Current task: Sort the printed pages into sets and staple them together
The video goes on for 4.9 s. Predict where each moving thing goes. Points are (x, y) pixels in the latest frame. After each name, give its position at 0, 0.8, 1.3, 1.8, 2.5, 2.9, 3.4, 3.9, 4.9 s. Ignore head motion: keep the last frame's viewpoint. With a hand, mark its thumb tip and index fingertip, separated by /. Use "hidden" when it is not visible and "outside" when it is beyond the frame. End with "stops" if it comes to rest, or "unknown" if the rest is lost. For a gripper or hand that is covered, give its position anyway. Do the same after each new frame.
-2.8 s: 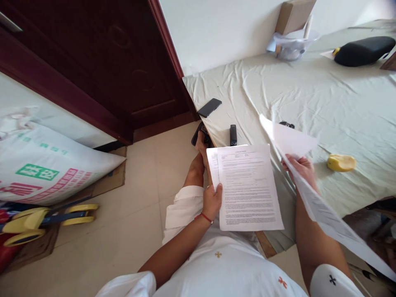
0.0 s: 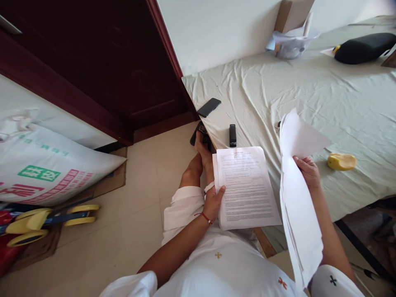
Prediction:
stack of printed pages: (247, 188) (263, 191) (259, 183) (256, 185) (251, 184) (261, 178) (253, 185) (252, 184) (262, 183)
left hand: (226, 185)/(229, 184) (226, 183)/(229, 181) (226, 180)/(230, 179) (222, 178)/(225, 177) (223, 179)/(225, 184) (224, 178)/(227, 184) unknown
right hand: (291, 156)/(300, 169) (280, 159)/(281, 160) (271, 162)/(271, 160) (266, 163)/(267, 161) (270, 159)/(277, 166) (289, 154)/(288, 154) (267, 161)/(267, 160) (267, 162)/(268, 162) (281, 155)/(283, 158)

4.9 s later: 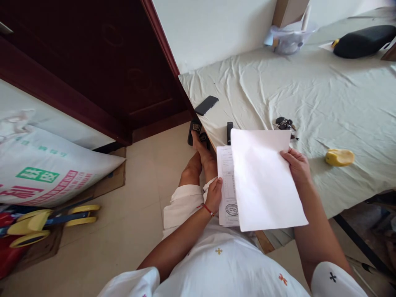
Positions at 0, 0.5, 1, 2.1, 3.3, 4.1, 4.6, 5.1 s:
stack of printed pages: (260, 181) (251, 182) (249, 183) (246, 185) (247, 184) (242, 165) (258, 133) (260, 137)
right hand: (279, 152)/(281, 155) (264, 157)/(266, 161) (262, 157)/(265, 163) (247, 149)/(243, 145) (233, 147)/(229, 148) (257, 132)/(262, 122) (268, 144)/(268, 141) (275, 136)/(274, 145)

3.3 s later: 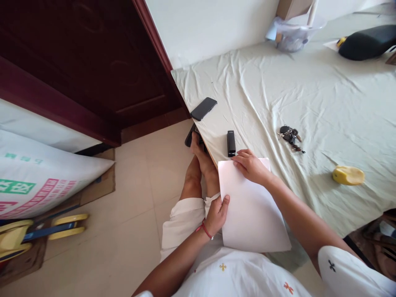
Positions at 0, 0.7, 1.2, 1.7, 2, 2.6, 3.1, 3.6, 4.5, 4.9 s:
stack of printed pages: (251, 206) (246, 184) (265, 152) (267, 155) (265, 180) (261, 194) (263, 197) (264, 203) (264, 198) (265, 194)
left hand: (232, 195)/(235, 194) (229, 184)/(235, 185) (238, 175)/(237, 167) (247, 172)/(247, 169) (237, 168)/(239, 165) (230, 161)/(229, 157) (236, 164)/(234, 159) (234, 163)/(237, 162) (232, 163)/(231, 163) (232, 158)/(228, 162)
right hand: (235, 162)/(230, 162) (264, 150)/(268, 136) (278, 168)/(276, 160) (286, 158)/(282, 165) (280, 172)/(280, 184) (274, 179)/(279, 191) (270, 154)/(266, 145) (249, 159)/(244, 160) (270, 167)/(269, 172) (272, 163)/(272, 167)

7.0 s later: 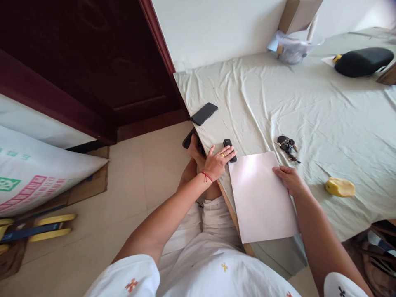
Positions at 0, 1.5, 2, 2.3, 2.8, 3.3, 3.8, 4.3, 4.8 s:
stack of printed pages: (263, 196) (252, 188) (257, 188) (253, 190) (255, 186) (257, 188) (257, 187) (251, 191) (257, 187)
left hand: (222, 159)/(237, 153) (231, 186)/(230, 180) (232, 186)/(231, 178) (230, 186)/(231, 177) (230, 186)/(229, 177) stops
right hand: (269, 169)/(272, 172) (273, 179)/(272, 179) unknown

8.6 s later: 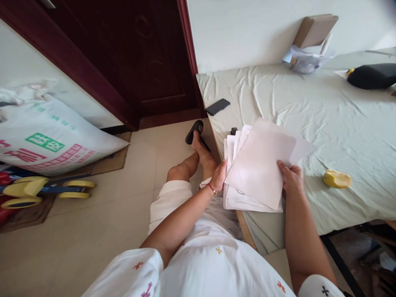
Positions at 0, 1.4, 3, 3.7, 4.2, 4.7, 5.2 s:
stack of printed pages: (259, 167) (251, 165) (249, 162) (248, 169) (247, 169) stops
left hand: (227, 158)/(233, 161) (221, 156)/(220, 169) (220, 158)/(224, 170) (219, 158)/(225, 170) (219, 158)/(223, 171) (220, 158)/(223, 171) (220, 158)/(226, 167)

